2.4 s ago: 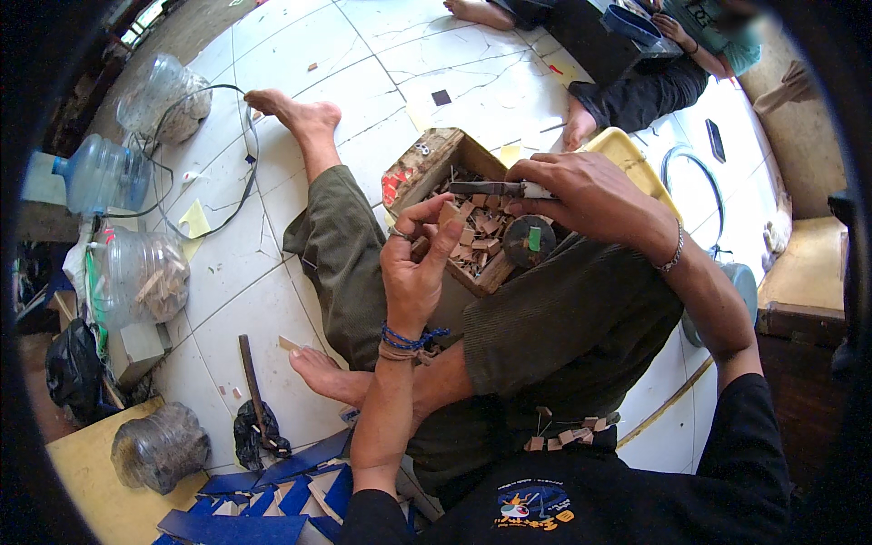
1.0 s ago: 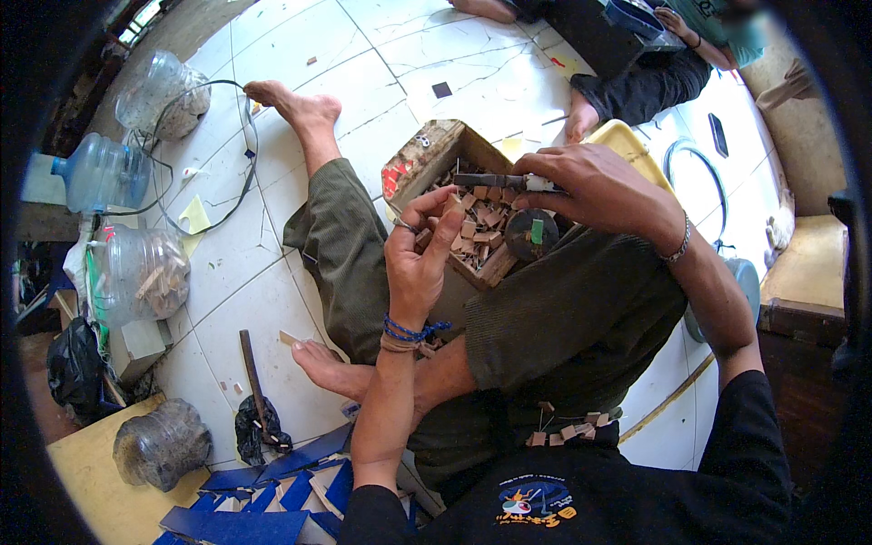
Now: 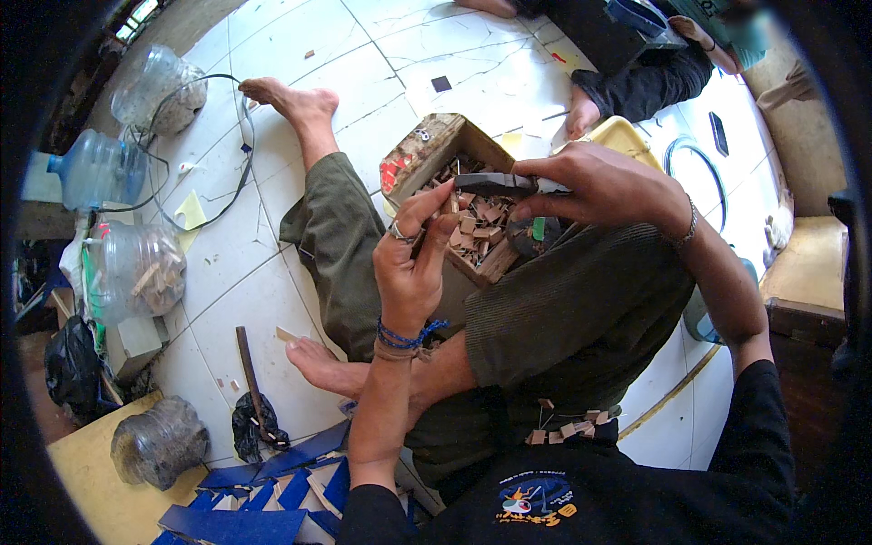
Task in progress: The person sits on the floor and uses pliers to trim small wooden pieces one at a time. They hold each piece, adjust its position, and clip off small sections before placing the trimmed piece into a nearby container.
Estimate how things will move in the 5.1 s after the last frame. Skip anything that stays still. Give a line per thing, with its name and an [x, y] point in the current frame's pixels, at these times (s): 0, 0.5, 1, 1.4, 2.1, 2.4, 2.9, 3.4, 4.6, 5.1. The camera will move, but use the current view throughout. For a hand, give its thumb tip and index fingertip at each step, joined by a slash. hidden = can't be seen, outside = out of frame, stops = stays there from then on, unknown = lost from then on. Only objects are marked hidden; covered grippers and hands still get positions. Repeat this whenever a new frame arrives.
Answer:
pliers with white handles: [522, 184] [527, 187] [527, 189] [514, 172] [522, 157] [522, 159] [517, 159] [507, 172] [536, 151] [688, 262]
small wooden piece with wire: [451, 204] [459, 208] [460, 209] [443, 201] [454, 200] [456, 202] [441, 195] [437, 209] [441, 235] [495, 275]
left hand: [450, 219]/[444, 185] [460, 224]/[453, 187] [460, 222]/[455, 184] [445, 209]/[433, 185] [455, 210]/[449, 187] [458, 213]/[454, 188] [453, 206]/[432, 171] [451, 201]/[448, 186] [435, 246]/[433, 226] [478, 291]/[503, 271]
right hand: [523, 212]/[515, 187] [525, 218]/[509, 183] [526, 225]/[503, 189] [516, 195]/[501, 168] [526, 177]/[512, 148] [527, 178]/[514, 151] [523, 181]/[515, 154] [517, 186]/[505, 159] [533, 188]/[521, 160] [651, 314]/[648, 261]

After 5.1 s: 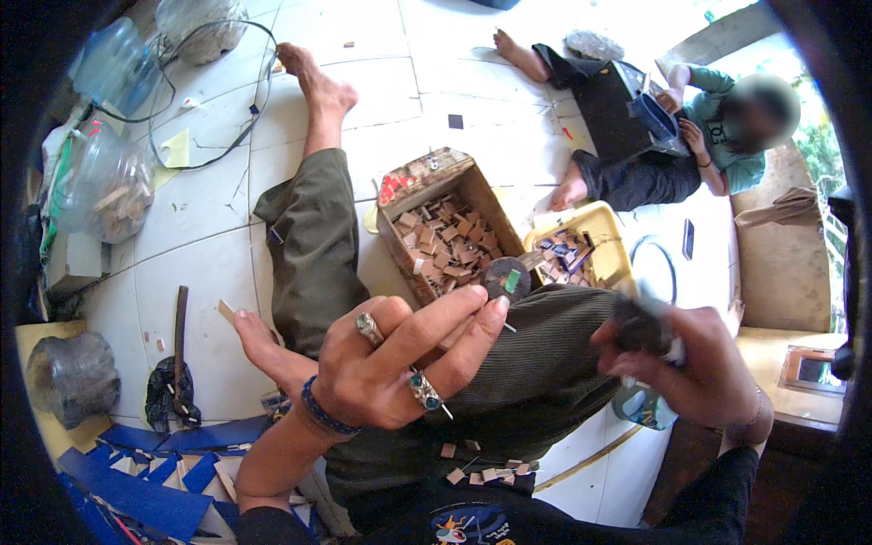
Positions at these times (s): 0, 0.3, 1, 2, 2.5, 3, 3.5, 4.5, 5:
pliers with white handles: [646, 338] [577, 387] [585, 403] [551, 394] [590, 286] [493, 305] [465, 291] [470, 306] [469, 308]
small wooden piece with wire: [484, 311] [492, 362] [505, 396] hidden hidden hidden [378, 295] [406, 355] [402, 348]
left hand: [460, 321]/[495, 308] [483, 357]/[521, 346] [491, 397]/[525, 384] [511, 358]/[517, 342] [469, 252]/[467, 222] [459, 266]/[467, 247] [381, 270]/[383, 226] [420, 376]/[393, 318] [415, 373]/[394, 305]
right hand: [606, 375]/[612, 331] [574, 426]/[585, 407] [575, 444]/[582, 422] [531, 407]/[528, 396] [586, 287]/[545, 288] [480, 312]/[464, 334] [459, 327]/[441, 310] [503, 294]/[485, 251] [505, 295]/[482, 253]

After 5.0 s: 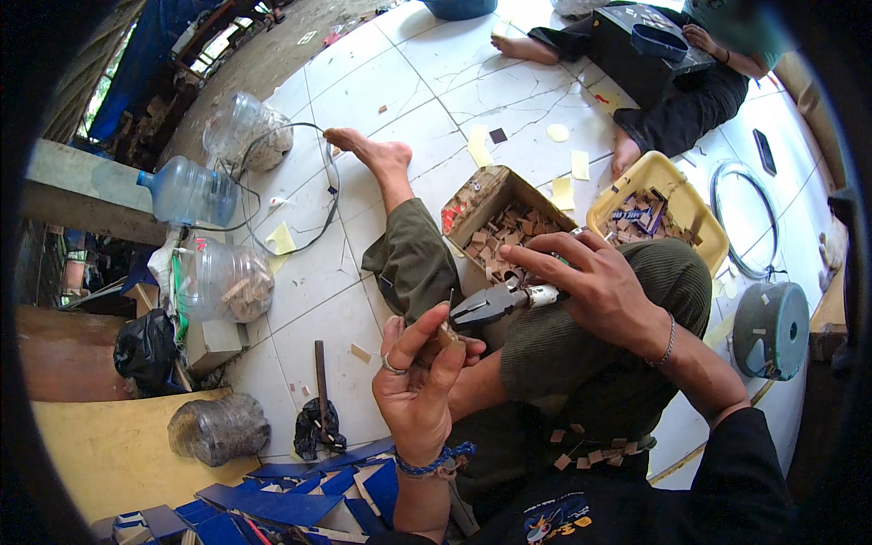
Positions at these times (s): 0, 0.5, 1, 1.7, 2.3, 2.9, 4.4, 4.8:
pliers with white handles: [518, 296] [515, 297] [512, 297] [498, 321] [521, 295] [522, 292] [506, 304] [532, 285]
small wooden piece with wire: [446, 335] [447, 334] [444, 330] [422, 349] [435, 357] [445, 351] [450, 352] [428, 343]
left hand: [458, 352]/[434, 306] [455, 348]/[435, 305] [460, 342]/[433, 300] [433, 364]/[413, 323] [446, 366]/[428, 341] [446, 359]/[441, 334] [442, 353]/[451, 353] [428, 353]/[418, 340]
right hand: [555, 277]/[505, 248] [554, 279]/[505, 253] [545, 289]/[507, 256] [524, 343]/[501, 314] [560, 297]/[504, 269] [560, 299]/[508, 262] [549, 285]/[505, 266] [564, 297]/[537, 272]

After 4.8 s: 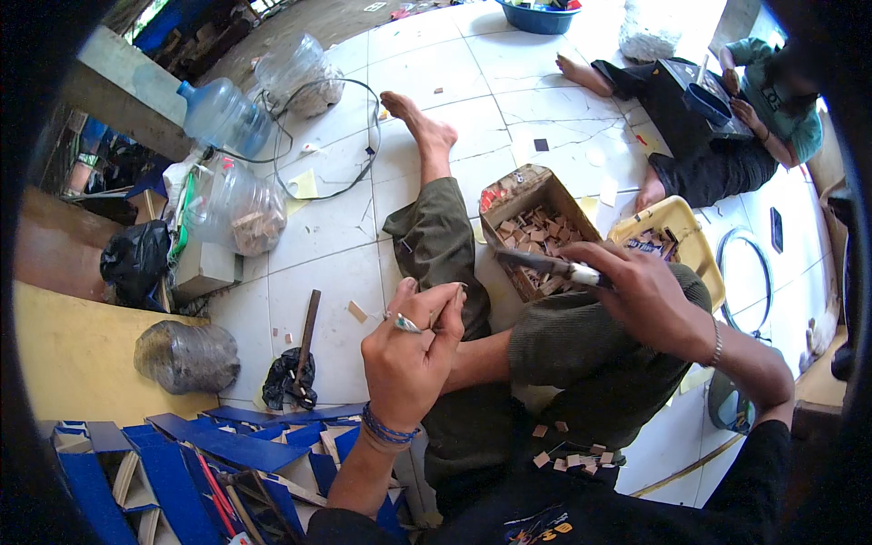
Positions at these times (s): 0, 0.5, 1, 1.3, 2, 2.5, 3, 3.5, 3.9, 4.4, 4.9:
pliers with white handles: [563, 268] [571, 331] [569, 335] [567, 349] [626, 183] [647, 206] [647, 206] [652, 204] [655, 202] [650, 207] [637, 214]
small wooden piece with wire: [461, 294] [476, 310] [489, 325] [497, 333] [514, 259] hidden hidden hidden hidden hidden hidden
small wooden square with wire: [540, 431] [540, 431] [540, 431] [540, 431] [540, 431] [540, 431] [540, 431] [530, 427] [523, 424] [522, 334] [520, 337]
small wooden square with wire: [561, 426] [561, 426] [561, 426] [561, 426] [561, 426] [561, 426] [561, 426] [555, 419] [544, 428] [549, 334] [534, 338]
left hand: [457, 305]/[452, 289] [483, 312]/[499, 277] [489, 320]/[503, 286] [507, 326]/[509, 309] [495, 269]/[503, 250] [543, 363]/[554, 347] [532, 437]/[537, 419] [558, 431]/[553, 412] [533, 432]/[544, 422] [539, 345]/[538, 316] [526, 341]/[456, 284]
right hand: [588, 286]/[570, 257] [583, 363]/[570, 351] [580, 367]/[569, 365] [567, 372]/[558, 372] [619, 189]/[597, 194] [650, 185]/[626, 189] [651, 185]/[629, 193] [655, 183]/[641, 192] [657, 182]/[642, 193] [658, 181]/[630, 188] [634, 200]/[610, 199]

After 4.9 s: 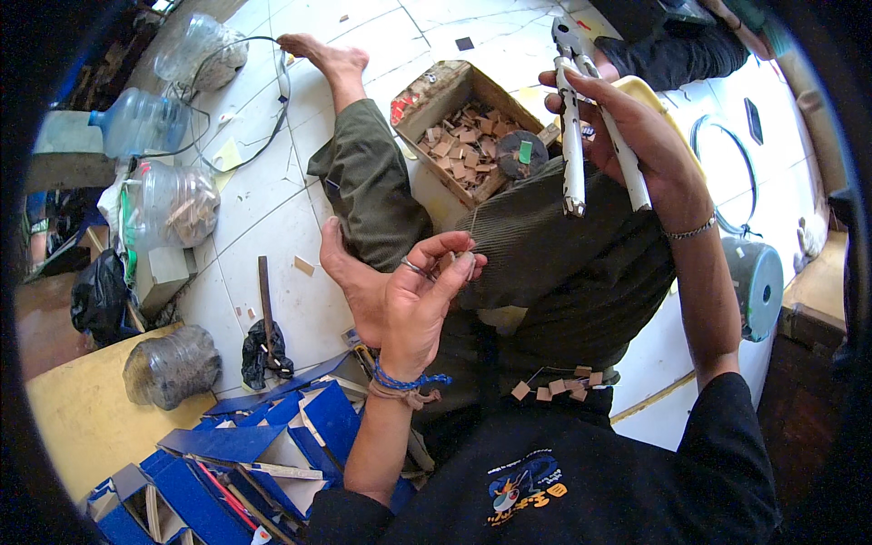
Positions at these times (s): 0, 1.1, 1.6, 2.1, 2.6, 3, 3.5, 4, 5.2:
pliers with white handles: [578, 89] [528, 133] [525, 137] [525, 137] [529, 132] [529, 122] [495, 194] [477, 214] [478, 214]
small wooden square with wire: [461, 259] [441, 241] [430, 246] [432, 252] [441, 254] [414, 252] [387, 258] stops
small wooden square with wire: [466, 260] [444, 237] [433, 244] [433, 251] [442, 254] [413, 247] [377, 250] [362, 243] [368, 248]
left hand: [465, 264]/[374, 214] [436, 240]/[422, 212] [420, 242]/[400, 220] [421, 245]/[430, 233] [431, 253]/[437, 237] [410, 253]/[412, 234] [370, 272]/[372, 231] [365, 275]/[351, 227] [361, 266]/[358, 226]
right hand: [568, 71]/[541, 77] [521, 156]/[511, 143] [516, 155]/[506, 151] [514, 158]/[513, 158] [516, 154]/[514, 154] [522, 154]/[509, 132] [536, 183]/[472, 147] [528, 185]/[459, 154] [539, 197]/[472, 165]

